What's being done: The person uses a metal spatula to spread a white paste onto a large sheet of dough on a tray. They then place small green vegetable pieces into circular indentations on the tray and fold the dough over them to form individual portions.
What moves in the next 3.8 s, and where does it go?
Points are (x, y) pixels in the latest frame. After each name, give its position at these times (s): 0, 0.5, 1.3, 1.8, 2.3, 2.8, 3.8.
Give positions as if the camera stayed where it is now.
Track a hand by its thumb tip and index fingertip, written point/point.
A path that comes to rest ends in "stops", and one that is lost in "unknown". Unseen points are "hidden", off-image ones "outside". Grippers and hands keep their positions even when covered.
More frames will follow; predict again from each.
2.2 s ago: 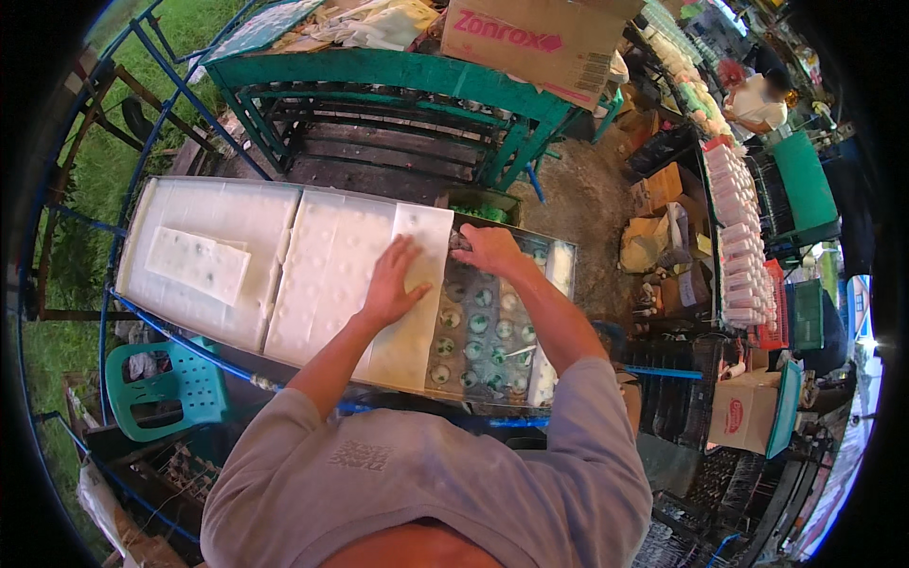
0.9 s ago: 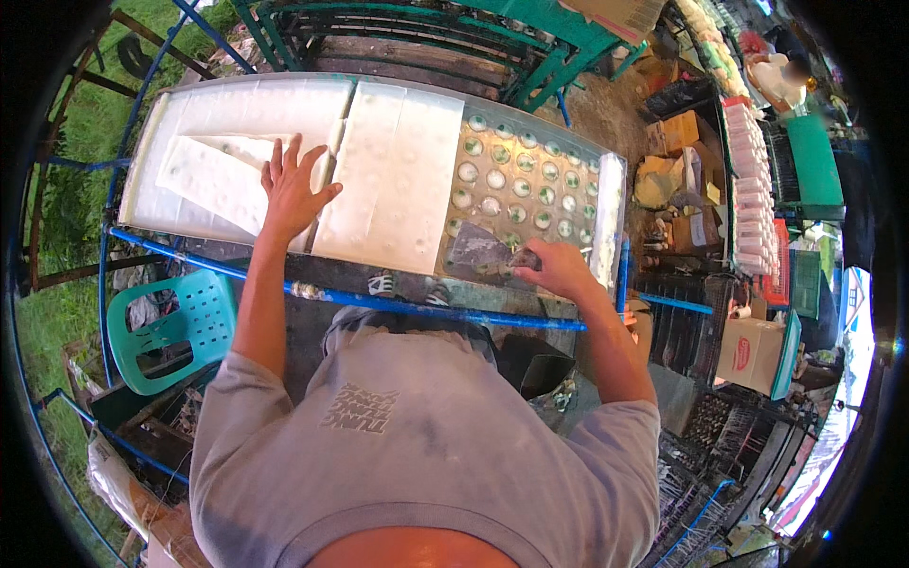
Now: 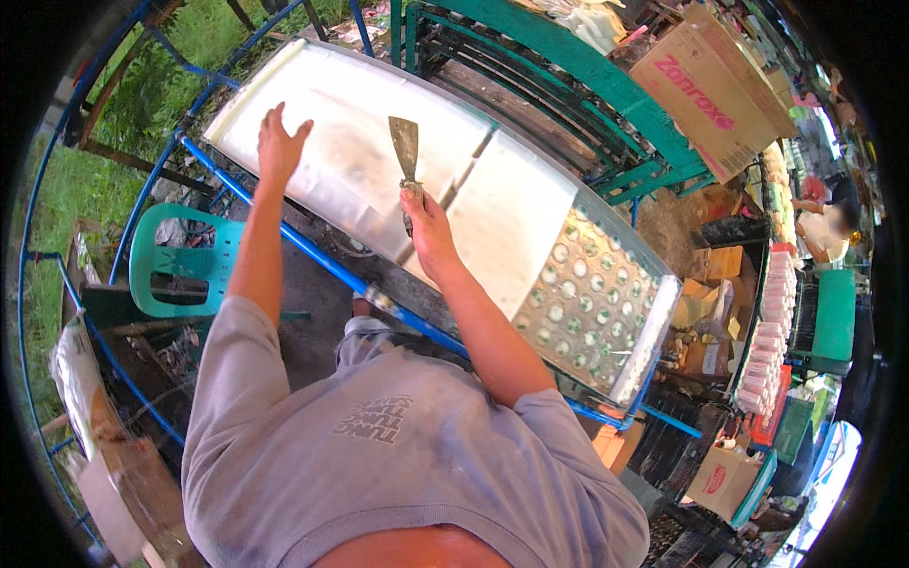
metal scraper: (408, 165) (416, 129) (531, 336) (527, 326) (537, 324) (537, 281) (568, 249)
white rectangular sheet: (348, 168) (347, 145) stops
left hand: (310, 122)/(281, 101) (307, 109)/(285, 89) (489, 326)/(516, 291) (480, 331)/(507, 286) (481, 327)/(500, 275) (508, 297)/(513, 245) (529, 274)/(540, 224)
right hand: (404, 190)/(400, 200) (386, 143)/(397, 158) (556, 353)/(559, 344) (538, 335)/(547, 328) (545, 333)/(554, 317) (531, 292)/(549, 283) (575, 265)/(590, 256)

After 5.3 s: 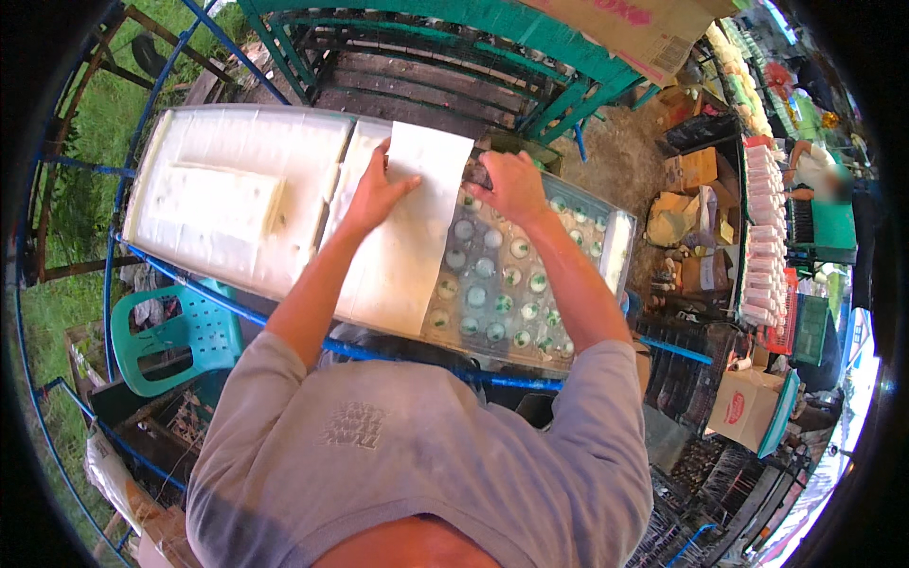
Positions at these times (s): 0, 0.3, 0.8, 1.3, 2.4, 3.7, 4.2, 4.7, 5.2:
metal scraper: (476, 172) (489, 190) (414, 179) (437, 284) (386, 284) (406, 186) (409, 159) (436, 128) (423, 153)
wide white rectangular sheet: (412, 230) (408, 228) (222, 164) (200, 204) (200, 204) (200, 204) (200, 204) (200, 204) hidden
narrow white rectangular sheet: (355, 163) (355, 163) (355, 163) (355, 163) (355, 163) (355, 163) (354, 222) (345, 211) (188, 179)
left hand: (417, 175)/(395, 141) (394, 197)/(398, 177) (141, 159)/(149, 147) (173, 214)/(170, 229) (338, 297)/(346, 245) (378, 220)/(368, 170) (373, 201)/(363, 155) (340, 169)/(349, 155) (141, 165)/(149, 156)
right hand: (470, 187)/(485, 168) (480, 200)/(498, 177) (413, 218)/(417, 219) (451, 316)/(472, 294) (393, 297)/(414, 282) (404, 199)/(423, 179) (402, 174)/(423, 158) (444, 164)/(471, 154) (422, 191)/(447, 189)

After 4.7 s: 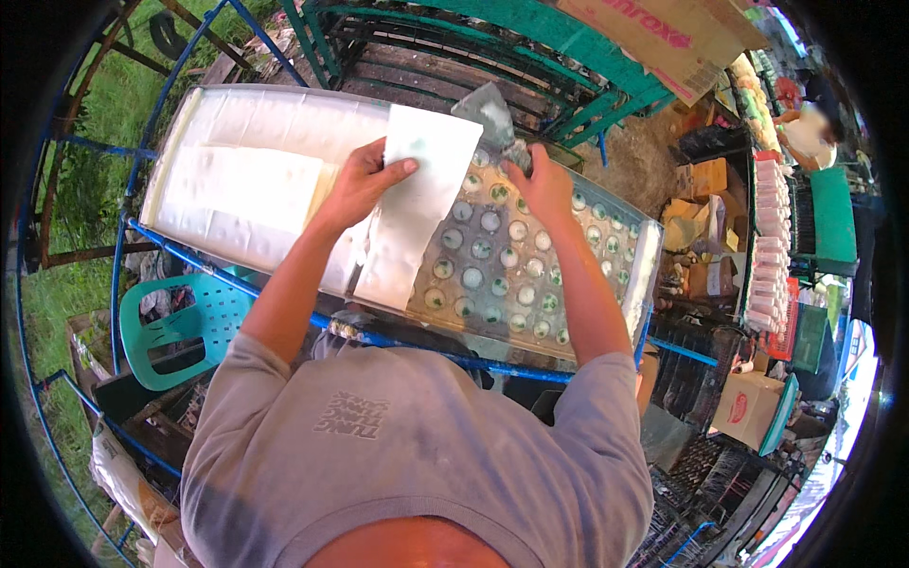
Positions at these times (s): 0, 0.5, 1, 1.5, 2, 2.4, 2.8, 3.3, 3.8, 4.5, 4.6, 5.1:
metal scraper: (496, 131) (425, 167) (368, 202) (389, 192) (393, 187) (399, 194) (469, 229) (352, 245) (390, 279) (399, 308) (408, 307) (386, 320)
narrow white rectangular sheet: (416, 206) (240, 156) (247, 191) stops
small white strip: hidden (396, 176) (396, 176) (396, 176) (391, 174) (373, 167) (350, 159) (241, 185) hidden hidden hidden hidden
small white scraps: hidden (363, 250) (363, 250) (363, 250) (363, 250) (363, 250) (363, 250) (363, 250) (363, 250) (363, 250) (366, 235) (340, 234)
left hand: (415, 163)/(419, 149) (175, 141)/(183, 133) (184, 190)/(183, 209) (300, 156)/(306, 156) (377, 173)/(381, 160) (391, 187)/(398, 151) (344, 174)/(353, 149) (223, 199)/(227, 174) (368, 267)/(381, 241) (357, 266)/(363, 249) (354, 264)/(360, 245) (342, 235)/(345, 231)
right hand: (503, 166)/(527, 159) (482, 191)/(502, 190) (456, 228)/(478, 215) (454, 215)/(471, 200) (431, 205)/(450, 190) (452, 214)/(473, 198) (500, 245)/(518, 241) (442, 270)/(467, 261) (478, 301)/(496, 284) (406, 303)/(427, 286) (401, 302)/(424, 285) (380, 299)/(404, 284)

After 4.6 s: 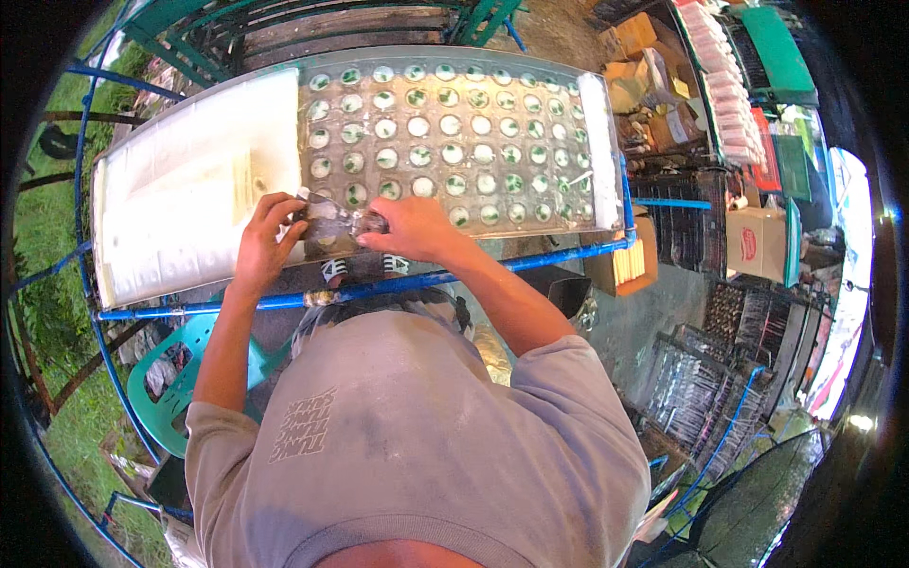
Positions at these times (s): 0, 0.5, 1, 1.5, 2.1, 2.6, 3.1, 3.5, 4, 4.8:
metal scraper: (338, 220) (315, 228) (418, 195) (402, 193) (422, 215) stops
small white scraps: (301, 195) (275, 205) hidden hidden hidden hidden (389, 225) (392, 211) (395, 223) (484, 221)
left hand: (302, 229)/(300, 208) (278, 207)/(280, 201) (287, 209)/(288, 217) (298, 239)/(291, 220) (271, 252)/(265, 243) (320, 242)/(312, 234) (393, 204)/(386, 206) (394, 182)/(410, 193) (377, 182)/(412, 198) (485, 208)/(499, 208)
right hand: (362, 243)/(380, 218) (339, 249)/(358, 225) (445, 222)/(460, 209) (435, 219)/(449, 200) (573, 206)/(581, 188) (566, 211)/(578, 199) (577, 215)/(586, 217) (543, 217)/(554, 217) (529, 246)/(536, 230) (592, 218)/(577, 231)

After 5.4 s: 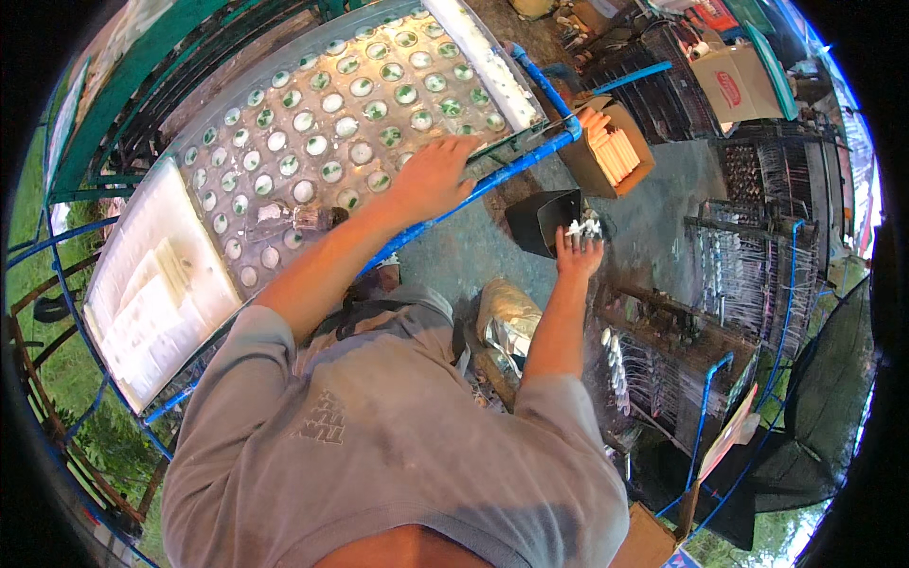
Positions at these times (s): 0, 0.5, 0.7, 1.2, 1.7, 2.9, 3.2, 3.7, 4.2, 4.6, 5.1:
left hand: (465, 181)/(475, 147) (447, 175)/(451, 152) (440, 176)/(442, 150) (375, 241)/(375, 218) (319, 268)/(318, 252) (306, 279)/(304, 263) (258, 284)/(253, 269) (121, 376)/(115, 374) (129, 348)/(128, 345) (119, 348)/(132, 341) (122, 351)/(130, 341)
right hand: (604, 242)/(587, 233) (488, 266)/(485, 265) (513, 223)/(509, 223) (426, 186)/(442, 151) (428, 205)/(444, 176) (474, 169)/(483, 147) (445, 127)/(445, 119) (193, 286)/(178, 252) (185, 277)/(192, 260) (181, 270)/(188, 246) (165, 268)/(188, 238)

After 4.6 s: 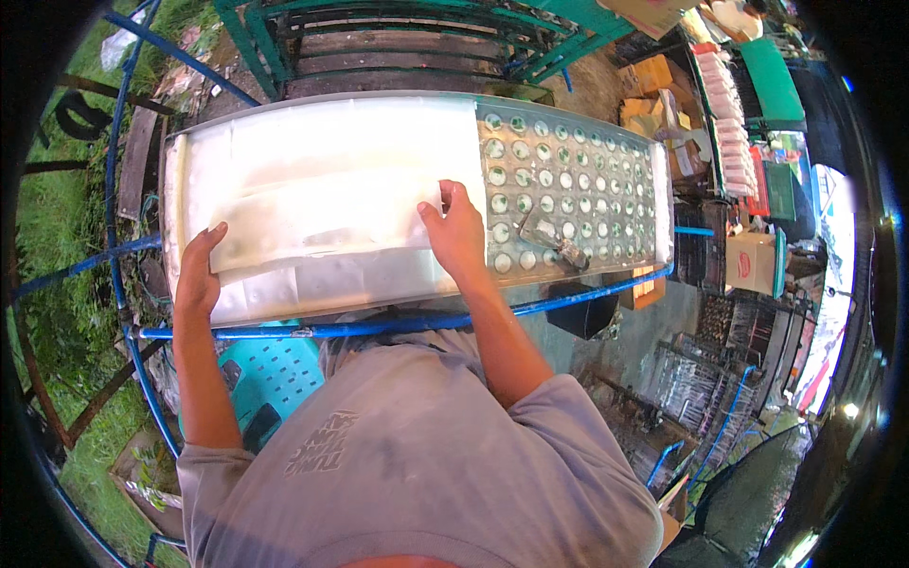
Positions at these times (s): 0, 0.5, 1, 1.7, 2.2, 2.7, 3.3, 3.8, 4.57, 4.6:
narrow white rectangular sheet: (327, 220) (334, 225) (330, 246) (334, 245) (335, 248) (368, 324) (447, 307) (542, 264) (446, 140) (441, 133)
stack of white sheets: (330, 213) (334, 219) (330, 235) (334, 238) (334, 239) (369, 317) (442, 298) (535, 255) (441, 135) (438, 128)
small white strip: hidden (337, 224) (335, 247) (344, 243) (344, 244) (378, 324) (459, 304) (552, 263) (462, 139) (457, 132)
left hand: (220, 225)/(218, 227) (237, 235)/(241, 227) (221, 250)/(229, 234) (241, 284)/(247, 271) (243, 283)/(254, 275) (260, 322)/(274, 307) (339, 319)/(339, 300) (470, 283)/(454, 251) (341, 150)/(341, 134) (335, 145)/(336, 131)
right hand: (424, 205)/(442, 189) (420, 192)/(437, 180) (430, 242)/(428, 180) (417, 204)/(424, 158) (415, 207)/(428, 147) (474, 311)/(480, 253) (539, 301)/(536, 254) (610, 270)/(592, 241) (556, 142)/(537, 127) (553, 135)/(533, 121)

